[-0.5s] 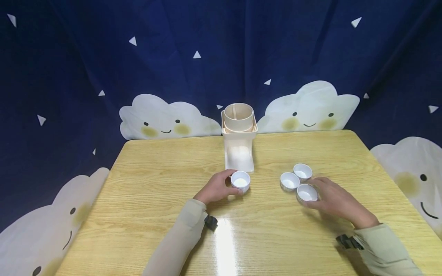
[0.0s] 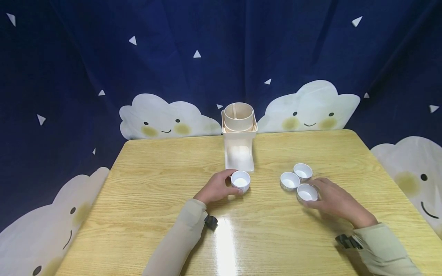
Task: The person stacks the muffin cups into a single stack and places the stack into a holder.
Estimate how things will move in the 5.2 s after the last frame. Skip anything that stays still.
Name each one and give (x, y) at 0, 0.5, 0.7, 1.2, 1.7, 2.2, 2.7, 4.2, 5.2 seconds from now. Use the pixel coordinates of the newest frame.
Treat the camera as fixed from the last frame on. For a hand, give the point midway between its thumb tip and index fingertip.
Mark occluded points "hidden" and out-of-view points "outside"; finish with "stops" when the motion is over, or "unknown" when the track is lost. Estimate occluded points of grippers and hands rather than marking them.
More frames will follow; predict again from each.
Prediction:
white muffin cup: (307, 193) (308, 194) (308, 194) (309, 194) (310, 193) (317, 188) (316, 183) (295, 174) (268, 174)
right hand: (305, 193) (307, 195) (308, 195) (308, 195) (308, 193) (316, 187) (316, 183) (296, 175) (269, 173)

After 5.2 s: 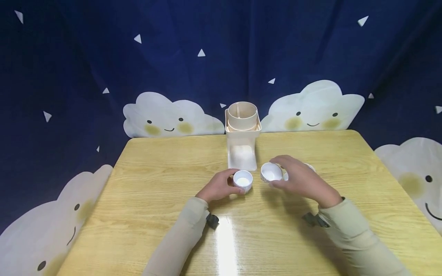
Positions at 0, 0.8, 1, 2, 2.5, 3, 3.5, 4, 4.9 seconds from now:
white muffin cup: (271, 173) (261, 170) (258, 170) (251, 171) (247, 174) (246, 175) (245, 176) stops
right hand: (273, 172) (262, 170) (259, 170) (252, 172) (247, 175) (247, 176) (246, 178) (246, 176) (246, 174)

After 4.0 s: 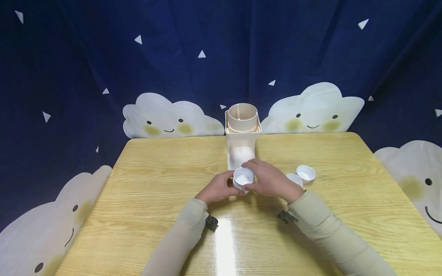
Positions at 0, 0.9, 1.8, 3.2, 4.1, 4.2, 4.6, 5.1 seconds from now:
right hand: (246, 178) (246, 175) (262, 171) (309, 168) (305, 174) stops

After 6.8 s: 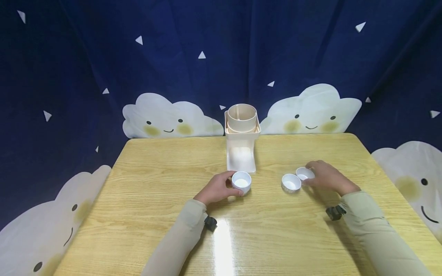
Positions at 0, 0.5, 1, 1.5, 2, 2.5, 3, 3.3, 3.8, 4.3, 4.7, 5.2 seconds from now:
white muffin cup: (305, 175) (307, 175) (307, 172) (310, 170) (307, 167) (298, 165) (289, 165) (283, 166) (274, 167) (267, 168) (260, 171) (252, 174)
right hand: (306, 175) (307, 175) (308, 173) (310, 170) (310, 166) (300, 164) (291, 165) (285, 165) (276, 166) (270, 168) (262, 172) (254, 174)

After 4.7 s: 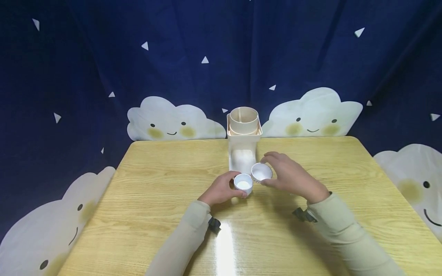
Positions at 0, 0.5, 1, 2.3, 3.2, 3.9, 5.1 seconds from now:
white muffin cup: (262, 172) (254, 175) (251, 176) (247, 178) (245, 180) stops
right hand: (264, 173) (256, 175) (253, 175) (249, 179) (248, 180) (246, 181) (262, 175)

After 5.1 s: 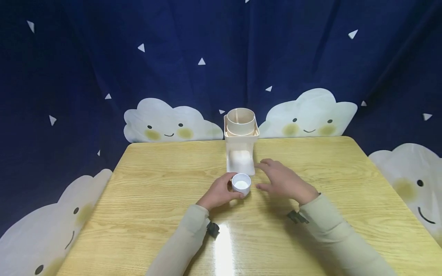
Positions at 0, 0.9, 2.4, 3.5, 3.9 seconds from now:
right hand: (259, 176) (291, 178) (291, 186) (291, 180) (287, 177)

